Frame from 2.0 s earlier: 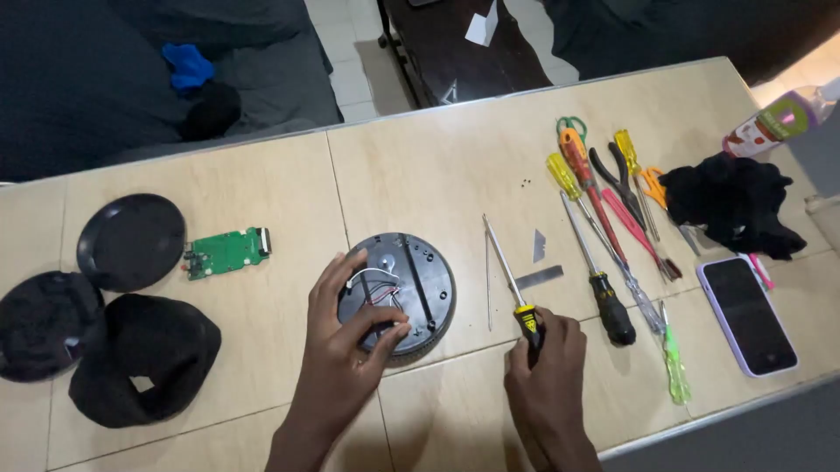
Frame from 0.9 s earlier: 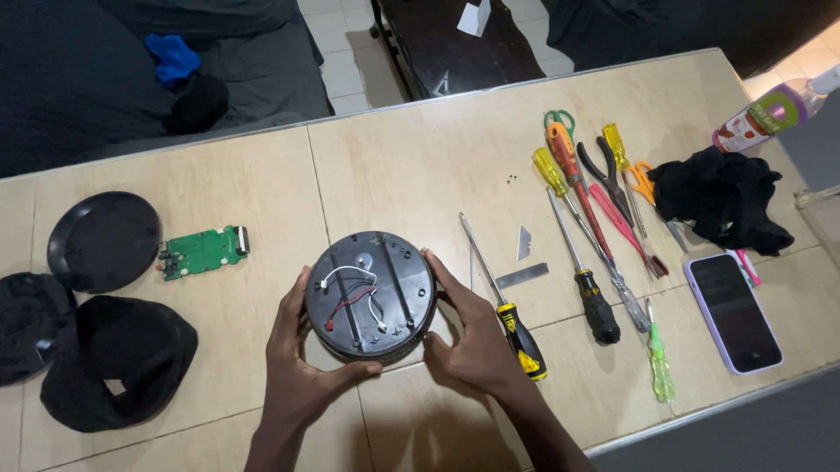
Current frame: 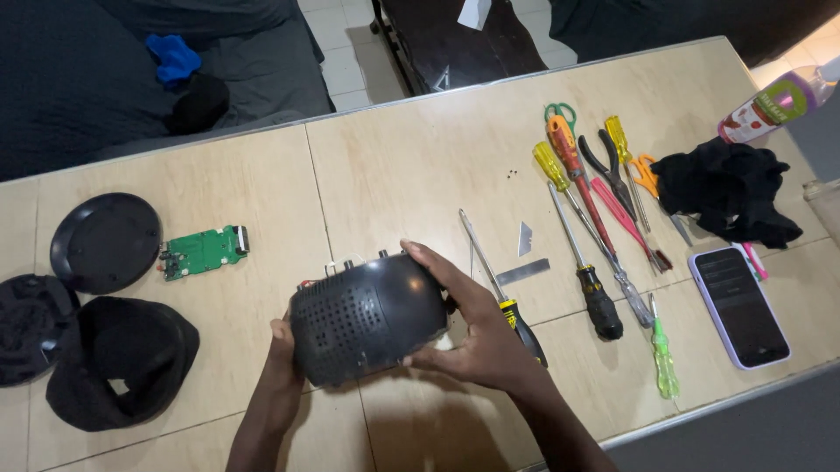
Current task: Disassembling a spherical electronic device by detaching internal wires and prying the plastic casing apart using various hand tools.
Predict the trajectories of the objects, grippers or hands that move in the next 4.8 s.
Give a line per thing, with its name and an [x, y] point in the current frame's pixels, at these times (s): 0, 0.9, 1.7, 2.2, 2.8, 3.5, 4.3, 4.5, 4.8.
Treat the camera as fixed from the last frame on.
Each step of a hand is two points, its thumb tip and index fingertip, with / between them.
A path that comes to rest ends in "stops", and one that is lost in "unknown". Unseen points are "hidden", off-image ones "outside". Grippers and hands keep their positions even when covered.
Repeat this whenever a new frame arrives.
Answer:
round black speaker housing with wires: [367, 319] [381, 298] [384, 297] [375, 298] [377, 289] [365, 292] stops
left hand: [275, 318]/[330, 296] [341, 344]/[335, 279] [343, 353]/[339, 284] [363, 387]/[342, 287] [355, 303]/[350, 286] [369, 335]/[365, 321] [368, 307]/[370, 290] stops
right hand: [401, 361]/[410, 249] [424, 308]/[431, 245] [411, 356]/[434, 248] [395, 372]/[427, 252] [384, 320]/[382, 316] [371, 306]/[381, 300] [382, 302]/[380, 283] [381, 303]/[375, 272] [389, 298]/[378, 290]

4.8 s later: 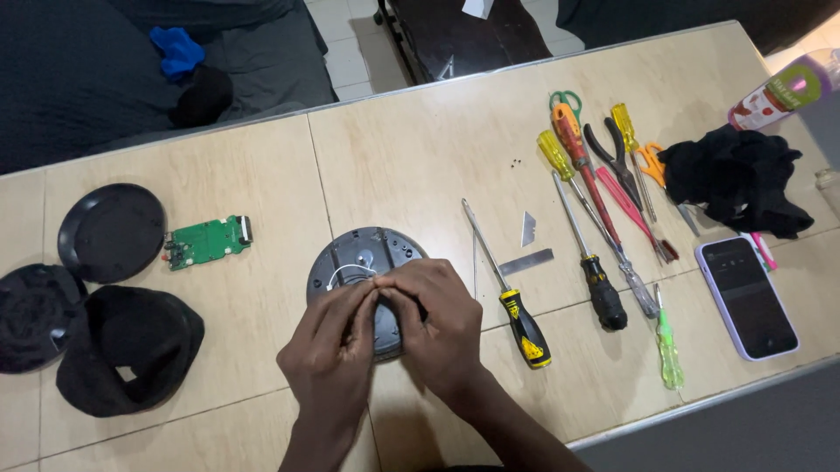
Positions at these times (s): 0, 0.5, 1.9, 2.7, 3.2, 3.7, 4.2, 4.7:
round black speaker housing with wires: [369, 281] [372, 281] [374, 279] [363, 286] [359, 287] [350, 298] stops
left hand: [369, 291]/[370, 283] [371, 291]/[374, 281] [378, 295]/[380, 283] [380, 301]/[381, 292] [375, 293]/[375, 287] [328, 322]/[324, 315] [337, 307]/[318, 280] [330, 291]/[310, 271]
right hand: [390, 287]/[380, 278] [389, 287]/[389, 279] [393, 290]/[398, 283] [393, 297]/[392, 284] [390, 293]/[394, 287] [387, 307]/[391, 288] [359, 307]/[361, 294] [361, 303]/[361, 293]

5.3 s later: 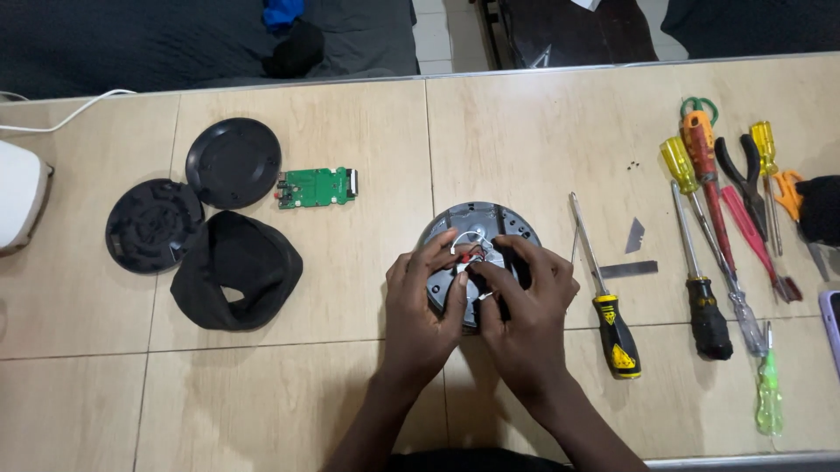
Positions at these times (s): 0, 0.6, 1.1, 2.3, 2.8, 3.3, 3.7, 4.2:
left hand: [462, 280]/[455, 237] [461, 263]/[470, 253] [480, 286]/[489, 272] [504, 310]/[495, 276] [478, 289]/[469, 286] [477, 286]/[460, 279] [492, 322]/[444, 242] [495, 332]/[426, 231]
right hand: [493, 295]/[474, 265] [481, 292]/[486, 256] [505, 291]/[499, 250] [528, 276]/[541, 276] [544, 288]/[543, 264] [535, 301]/[546, 268] [509, 308]/[559, 249] [502, 328]/[543, 258]

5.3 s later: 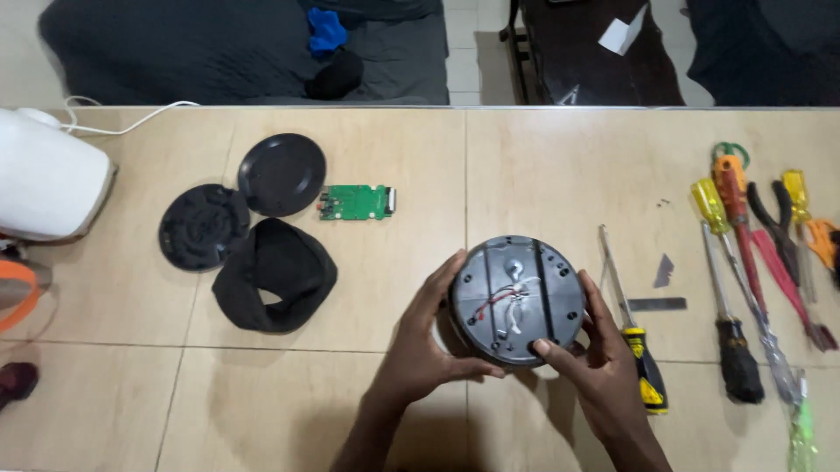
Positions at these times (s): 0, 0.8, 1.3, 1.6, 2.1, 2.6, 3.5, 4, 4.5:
round black speaker housing with wires: [517, 302] [524, 337] [536, 314] [525, 312] [525, 300] [504, 298] [515, 291] [511, 282] [527, 281]
left hand: [500, 377]/[461, 256] [470, 316]/[470, 269] [481, 298]/[495, 338] [462, 283]/[485, 311] [495, 362]/[466, 238] [434, 330]/[452, 247] [507, 251]/[513, 251] [483, 257]/[490, 252] [495, 260]/[506, 236]
right hand: [539, 344]/[581, 274] [566, 396]/[601, 289] [606, 278]/[585, 260] [587, 278]/[553, 273] [571, 313]/[567, 248] [517, 378]/[553, 259] [532, 261]/[523, 248] [520, 250]/[528, 245] [553, 221]/[553, 230]

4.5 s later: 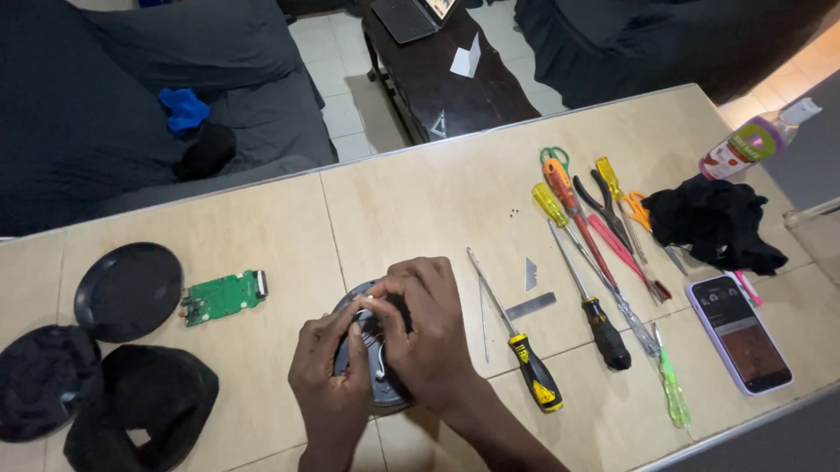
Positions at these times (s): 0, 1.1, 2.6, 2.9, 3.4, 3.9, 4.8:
round black speaker housing with wires: [377, 346] [395, 340] [369, 337] [376, 343] [382, 345] [377, 328] [340, 357]
long flat metal blade: [532, 305] hidden [480, 350] [463, 358] [452, 362] [446, 350] [413, 377]
left hand: [352, 329]/[356, 303] [354, 323]/[360, 311] [397, 396]/[301, 290] [380, 385]/[307, 291] [338, 322]/[330, 326] [401, 371]/[328, 293] [359, 398]/[300, 331]
right hand: [374, 290]/[377, 297] [506, 290]/[499, 286] [484, 351]/[480, 353] [471, 353]/[465, 358] [458, 359]/[460, 369] [445, 346]/[439, 335] [412, 374]/[394, 358]

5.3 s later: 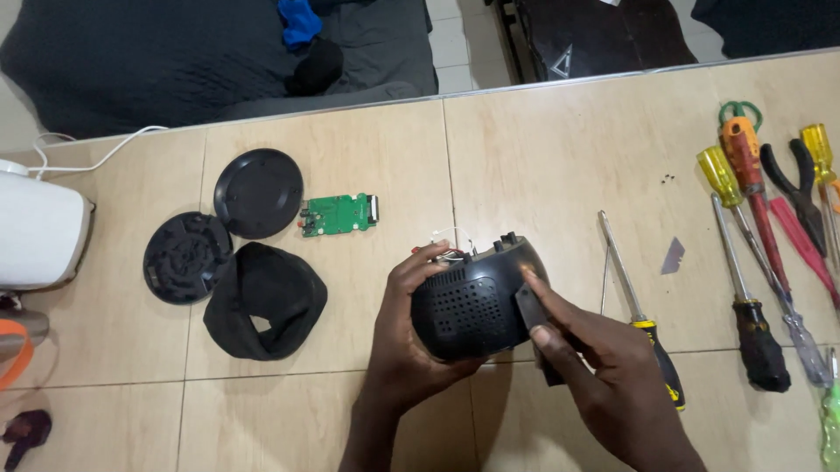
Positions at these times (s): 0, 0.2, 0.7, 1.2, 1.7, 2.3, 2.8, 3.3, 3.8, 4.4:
round black speaker housing with wires: [478, 300] [480, 301] [497, 281] [510, 274] [505, 265] [513, 268] [511, 292] [507, 317] [522, 335] [533, 339]
long flat metal blade: [539, 333] [547, 328] [572, 299] [591, 290] [605, 288] [620, 308] [620, 315] [653, 329] [658, 323] [613, 322]
left hand: [492, 346]/[448, 266] [502, 351]/[452, 264] [512, 327]/[470, 228] [514, 320]/[470, 229] [516, 309]/[481, 219] [532, 317]/[462, 212] [526, 342]/[477, 255] [500, 369]/[472, 310] [509, 393]/[504, 365] [511, 410]/[467, 368]
right hand: [540, 333]/[530, 271] [545, 327]/[542, 267] [569, 298]/[569, 256] [586, 285]/[589, 247] [605, 277]/[617, 251] [615, 293]/[631, 244] [614, 300]/[635, 244] [674, 360]/[632, 313] [648, 338]/[627, 350] [611, 334]/[597, 349]

